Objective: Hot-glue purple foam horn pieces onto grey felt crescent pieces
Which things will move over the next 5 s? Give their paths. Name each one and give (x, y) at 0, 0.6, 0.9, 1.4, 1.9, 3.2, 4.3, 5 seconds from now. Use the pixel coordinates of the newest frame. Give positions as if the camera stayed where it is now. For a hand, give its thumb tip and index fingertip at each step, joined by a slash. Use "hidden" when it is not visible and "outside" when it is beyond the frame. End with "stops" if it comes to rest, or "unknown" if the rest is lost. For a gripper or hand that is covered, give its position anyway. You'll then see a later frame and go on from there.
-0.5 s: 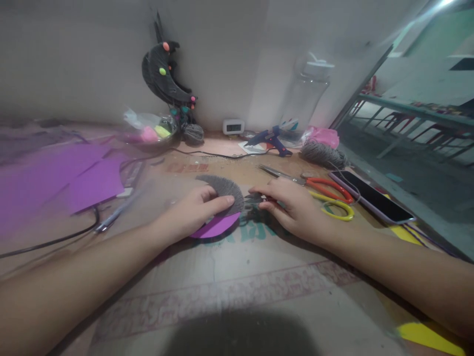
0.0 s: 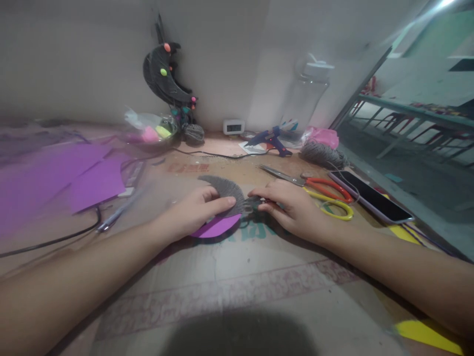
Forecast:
small pink thread snips: (260, 200) (260, 201) (263, 199) (261, 201) (259, 201) (262, 200) (260, 201) (255, 178)
left hand: (239, 200)/(237, 208) (239, 201)/(241, 206) (240, 200)/(240, 207) (239, 199)/(234, 208) (239, 200)/(234, 209) (239, 199)/(234, 207) (239, 199)/(234, 208) (238, 196)/(221, 213)
right hand: (258, 206)/(250, 199) (260, 205)/(251, 200) (265, 202)/(252, 198) (258, 207)/(250, 195) (258, 207)/(251, 198) (261, 207)/(253, 198) (260, 206)/(253, 201) (250, 199)/(252, 201)

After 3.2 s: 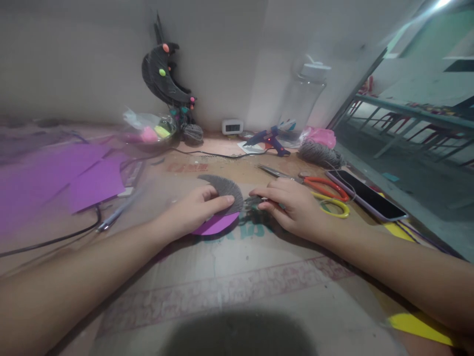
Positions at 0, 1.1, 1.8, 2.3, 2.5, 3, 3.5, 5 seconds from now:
small pink thread snips: (260, 199) (258, 199) (253, 177) (253, 177) (253, 177) (254, 179) (265, 172) (259, 187)
left hand: (238, 198)/(233, 206) (237, 198)/(233, 207) (237, 195)/(220, 212) (239, 200)/(223, 217) (239, 198)/(221, 215) (236, 195)/(216, 211) (236, 195)/(217, 210) (234, 193)/(221, 208)
right hand: (259, 206)/(251, 197) (258, 205)/(251, 200) (248, 198)/(250, 200) (251, 199)/(247, 205) (255, 192)/(256, 200) (258, 188)/(252, 178) (267, 179)/(255, 171) (262, 191)/(251, 183)

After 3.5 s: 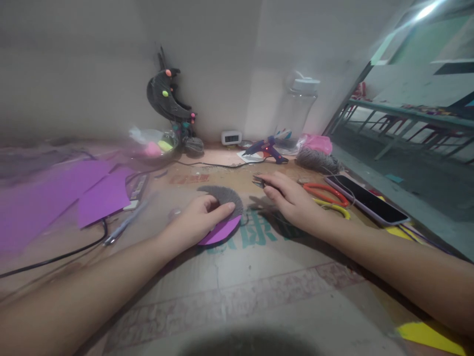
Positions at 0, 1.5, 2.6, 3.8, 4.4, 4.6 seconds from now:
grey and purple crescent piece: (234, 202) (234, 202) (241, 211) (234, 194) (231, 192) (227, 189)
small pink thread snips: (263, 182) (258, 197) (249, 191) stops
blue hot glue gun: (265, 147) (265, 147) (265, 147) hidden (292, 144) (294, 174)
left hand: (237, 205)/(219, 220) (235, 203)/(223, 218) (242, 215)/(242, 209) (229, 190)/(228, 199) (227, 189)/(225, 196) (226, 188)/(224, 195)
right hand: (266, 188)/(254, 180) (262, 200)/(251, 192) (257, 219)/(254, 217) unknown

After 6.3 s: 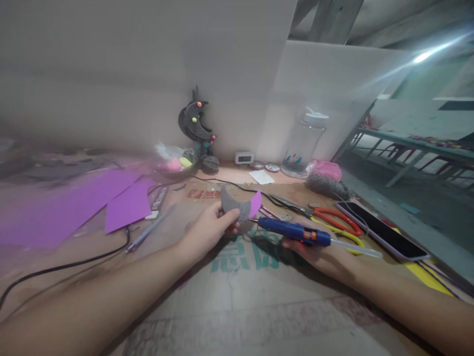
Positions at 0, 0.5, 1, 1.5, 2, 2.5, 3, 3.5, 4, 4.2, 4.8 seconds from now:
blue hot glue gun: (294, 231) (295, 231) (295, 230) (295, 230) (296, 227) (297, 224) (298, 222) (298, 221) (304, 224) (298, 228) (296, 233)
right hand: (281, 238)/(288, 241) (283, 237)/(290, 242) (284, 238)/(291, 240) (284, 235)/(292, 239) (285, 233)/(295, 238) (288, 231)/(295, 235) (289, 229)/(294, 231) (291, 228)/(292, 228) (289, 233)/(290, 230) (287, 236)/(290, 235) (284, 239)/(293, 243)

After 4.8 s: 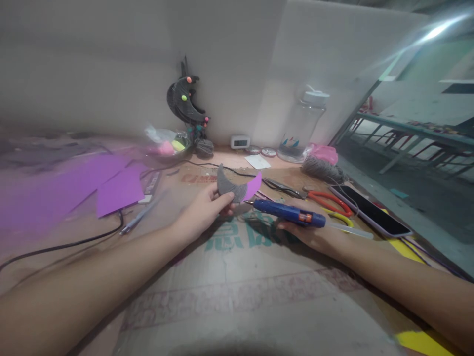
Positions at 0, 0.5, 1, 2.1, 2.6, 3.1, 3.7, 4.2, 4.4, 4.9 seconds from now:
grey and purple crescent piece: (238, 191) (239, 191) (239, 191) (240, 195) (242, 194) (240, 192) (238, 193) (244, 201) (246, 205) (247, 208)
blue hot glue gun: (289, 213) (287, 213) (288, 210) (291, 200) (312, 164) (276, 153) stops
left hand: (238, 194)/(235, 195) (238, 195)/(236, 195) (237, 195)/(235, 195) (241, 198)/(238, 196) (240, 196)/(238, 198) (240, 194)/(237, 196) (237, 191)/(236, 197) (241, 210)/(243, 202) (247, 219)/(244, 205) (250, 219)/(243, 209)
right hand: (277, 220)/(285, 223) (275, 220)/(281, 223) (277, 218)/(283, 218) (282, 208)/(282, 205) (300, 172)/(299, 170) (273, 158)/(275, 158) (265, 207)/(262, 199) (260, 226)/(256, 229) (260, 225)/(254, 227) (269, 212)/(262, 213)

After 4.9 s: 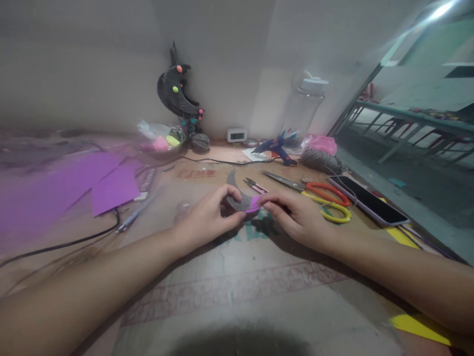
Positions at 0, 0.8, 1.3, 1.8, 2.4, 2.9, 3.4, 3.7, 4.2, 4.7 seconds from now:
grey and purple crescent piece: (244, 202) (244, 200) (241, 197) (240, 196) (241, 197) (244, 199) (248, 199) (248, 194) stops
left hand: (247, 212)/(240, 203) (241, 212)/(236, 201) (239, 208)/(234, 198) (237, 205)/(233, 196) (237, 207)/(234, 197) (242, 212)/(242, 196) (243, 212)/(249, 191) (237, 194)/(239, 183) (227, 183)/(223, 185) (222, 179)/(217, 189)
right hand: (266, 205)/(259, 207) (268, 197)/(262, 197) (266, 201)/(267, 196) (260, 208)/(259, 200) (258, 206)/(256, 197) (257, 205)/(258, 204) (259, 209)/(261, 210) stops

